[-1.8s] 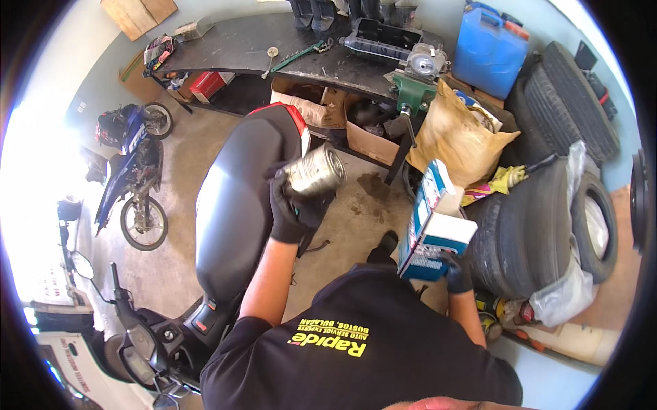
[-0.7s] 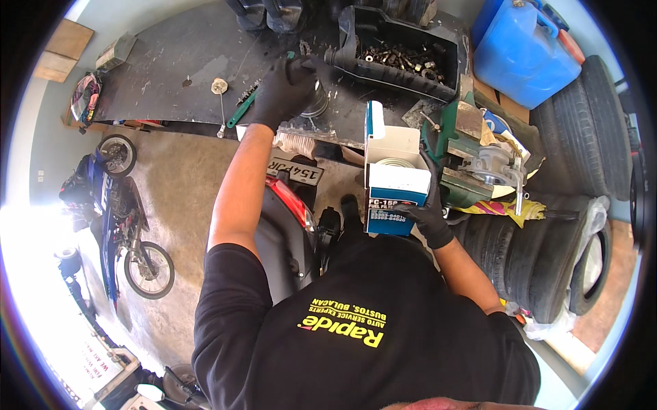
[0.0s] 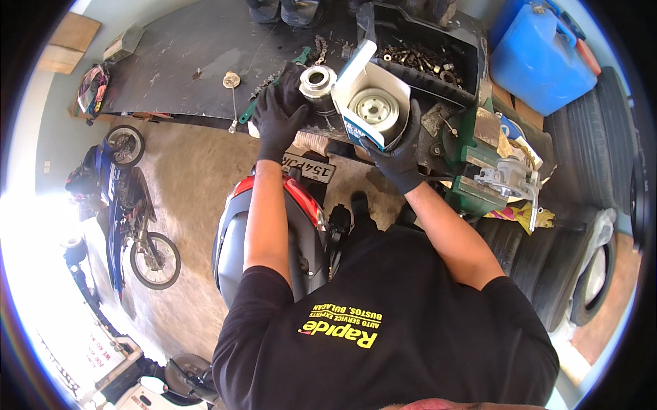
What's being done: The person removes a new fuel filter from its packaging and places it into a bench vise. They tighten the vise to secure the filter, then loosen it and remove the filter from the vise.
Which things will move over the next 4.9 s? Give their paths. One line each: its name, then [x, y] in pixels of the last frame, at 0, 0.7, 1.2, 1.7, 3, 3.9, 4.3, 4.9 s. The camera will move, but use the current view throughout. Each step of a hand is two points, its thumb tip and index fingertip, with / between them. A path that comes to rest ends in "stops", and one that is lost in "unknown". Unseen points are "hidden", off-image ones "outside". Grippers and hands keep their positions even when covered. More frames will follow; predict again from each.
blue and white filter box: [372, 105] [367, 113] [370, 103] [355, 97] [350, 136] stops
new silver fuel filter: [374, 110] [375, 107] [369, 110] [387, 94] [309, 191] [296, 178] [310, 156] [379, 114]
black rag: [287, 87] [284, 108] stops
left hand: [303, 107]/[268, 86] [392, 166]/[334, 112] [392, 148]/[340, 105] [392, 141]/[335, 98] [261, 180]/[290, 148] [249, 189]/[259, 148] [262, 150]/[282, 125] [243, 139]/[248, 106]
right hand: [360, 140]/[415, 102] [391, 118]/[386, 92] [372, 132]/[382, 110] [416, 122]/[420, 61] [346, 213]/[344, 167] [343, 201]/[345, 140] [338, 191]/[351, 138] [403, 149]/[376, 85]

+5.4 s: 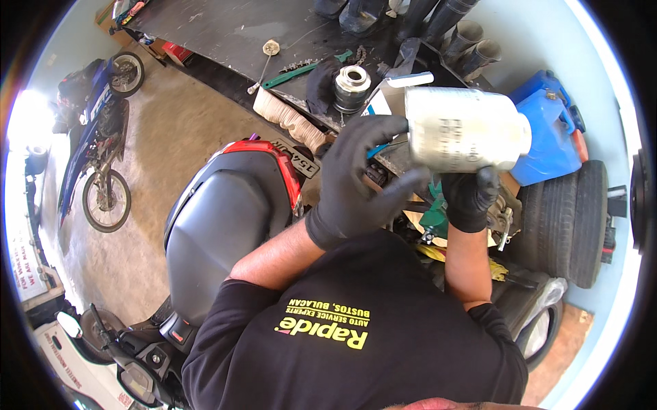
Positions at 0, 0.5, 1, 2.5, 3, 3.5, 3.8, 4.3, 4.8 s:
new silver fuel filter: [464, 130] [448, 148] [444, 157] [431, 189] [409, 205] [419, 185] [420, 179] [443, 167] [430, 205]
clear plastic wrap: hidden hidden hidden hidden hidden hidden [381, 190] [402, 157] [320, 54]
left hand: [418, 177]/[399, 121] [450, 196]/[436, 125] [458, 203]/[445, 152] [395, 210]/[414, 184] [368, 208]/[382, 189] [351, 188]/[358, 189] [382, 179]/[379, 187] [388, 162]/[396, 170] [327, 82]/[325, 87]
right hand: [486, 167]/[473, 121] [509, 185]/[480, 125] [466, 184]/[449, 152] [480, 205]/[439, 160] [451, 211]/[423, 182] [472, 204]/[440, 168] [468, 206]/[453, 162] [478, 201]/[460, 167] [452, 224]/[462, 180]

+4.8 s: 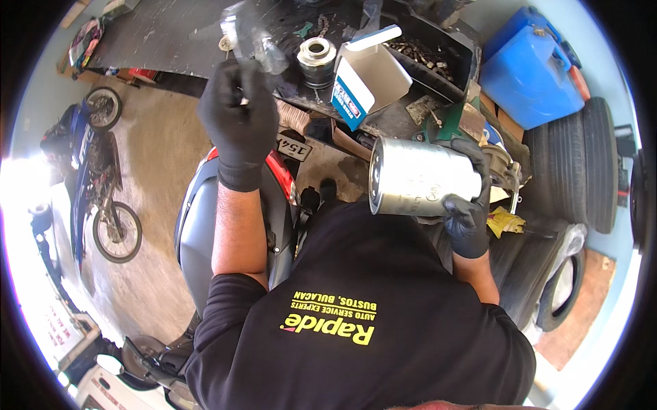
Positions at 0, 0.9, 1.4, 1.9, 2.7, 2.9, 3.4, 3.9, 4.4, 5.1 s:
blue and white filter box: [368, 80] [390, 103] [368, 79] stops
new silver fuel filter: [423, 178] [552, 257] [477, 237] [470, 220] [466, 204] [471, 206] [470, 207] [472, 207] [471, 207] [471, 216]
left hand: [269, 68]/[268, 74] [425, 97]/[421, 73] [479, 260]/[474, 227] [475, 230]/[466, 208] [463, 212]/[461, 201] [469, 222]/[461, 205] [459, 201]/[462, 199] [461, 204]/[466, 198] [461, 212]/[470, 199] [458, 206]/[465, 202]
right hand: [451, 198]/[456, 141] [552, 290]/[553, 253] [489, 255]/[478, 230] [473, 245]/[466, 209] [474, 228]/[469, 211] [474, 237]/[479, 219] [480, 240]/[472, 218] [481, 237]/[474, 218] [478, 236]/[477, 218] [467, 243]/[475, 227]

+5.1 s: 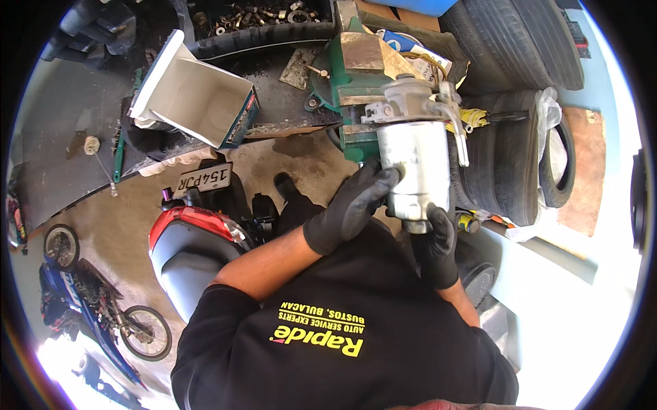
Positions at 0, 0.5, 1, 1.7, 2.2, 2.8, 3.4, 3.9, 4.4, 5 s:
new silver fuel filter: [415, 172] [423, 185] [426, 187] [432, 193] [427, 188] [425, 188] [422, 184] [423, 179] [417, 178] [393, 173]
left hand: [390, 177]/[399, 156] [406, 185]/[408, 162] [409, 193]/[412, 164] [408, 195]/[405, 167] [404, 182]/[401, 162] [399, 174]/[401, 158] [403, 188]/[401, 166] [394, 196]/[392, 163] [394, 205]/[389, 171] [400, 207]/[375, 173]
right hand: [424, 209]/[428, 175] [443, 234]/[428, 199] [460, 221]/[425, 189] [475, 214]/[434, 191] [485, 214]/[431, 184] [464, 204]/[431, 190] [421, 216]/[452, 183] [421, 220]/[453, 181] [460, 197]/[440, 172] [456, 126]/[451, 101]

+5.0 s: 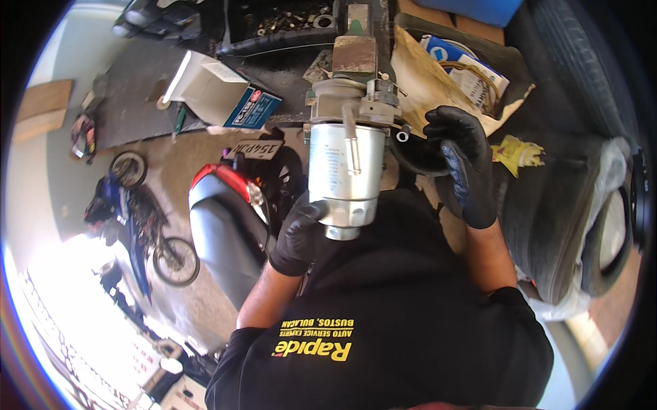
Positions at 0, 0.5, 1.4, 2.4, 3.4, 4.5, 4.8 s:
new silver fuel filter: [346, 176] [324, 182] [335, 176] [337, 179] [333, 182] [300, 162] [330, 152]
metal filter head with pipes: [351, 102] [351, 102] [347, 104] [342, 102] [337, 110] [351, 61] [390, 46]
steel vise handle: hidden [363, 169] [430, 166] stops
left hand: [317, 206]/[346, 175] [303, 220]/[303, 184] [320, 215]/[311, 180] [330, 213]/[300, 170] [309, 218]/[304, 186] [331, 204]/[229, 189] [302, 230]/[237, 169]
right hand: [440, 142]/[440, 111] [383, 168]/[378, 154] [378, 115]/[364, 77] [344, 110]/[320, 86] [415, 124]/[409, 112] [373, 55]/outside [429, 39]/outside

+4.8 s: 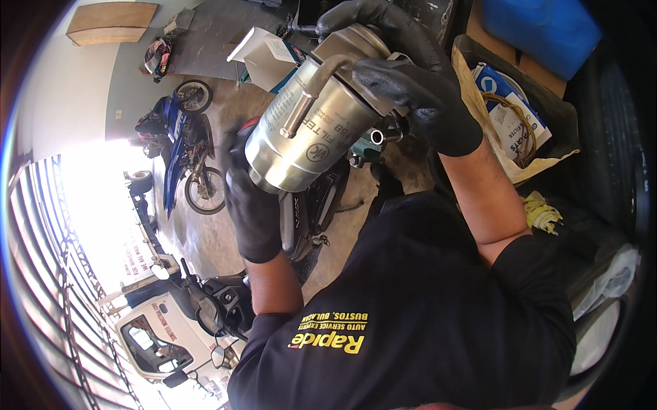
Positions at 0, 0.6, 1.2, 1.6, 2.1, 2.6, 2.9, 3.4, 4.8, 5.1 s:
new silver fuel filter: [306, 133] [317, 148] [322, 154] [329, 156] [322, 155] [314, 155] [314, 158] [299, 170] [302, 176] [303, 168]
metal filter head with pipes: [354, 66] [344, 85] [330, 99] [347, 103] [338, 100] [334, 100] [333, 104] [315, 112] [315, 109] [317, 106]
steel vise handle: [356, 161] [356, 161] [356, 161] [371, 160] [375, 159] [381, 172] [381, 174] [345, 170] stops
left hand: [256, 172]/[248, 127] [292, 181]/[287, 141] [301, 177]/[313, 155] [330, 183]/[319, 167] [325, 185]/[314, 167] [304, 190]/[304, 177] [307, 189]/[303, 178] [309, 200]/[292, 186] [275, 185]/[284, 169] [290, 182]/[287, 157]
right hand: [364, 64]/[334, 21] [338, 94]/[314, 58] [423, 80]/[413, 63] [380, 177]/[380, 165] [374, 168]/[379, 154] [400, 184]/[400, 176] [407, 188]/[400, 176] [354, 158]/[349, 154] [317, 137]/[305, 135] [326, 151]/[315, 153]

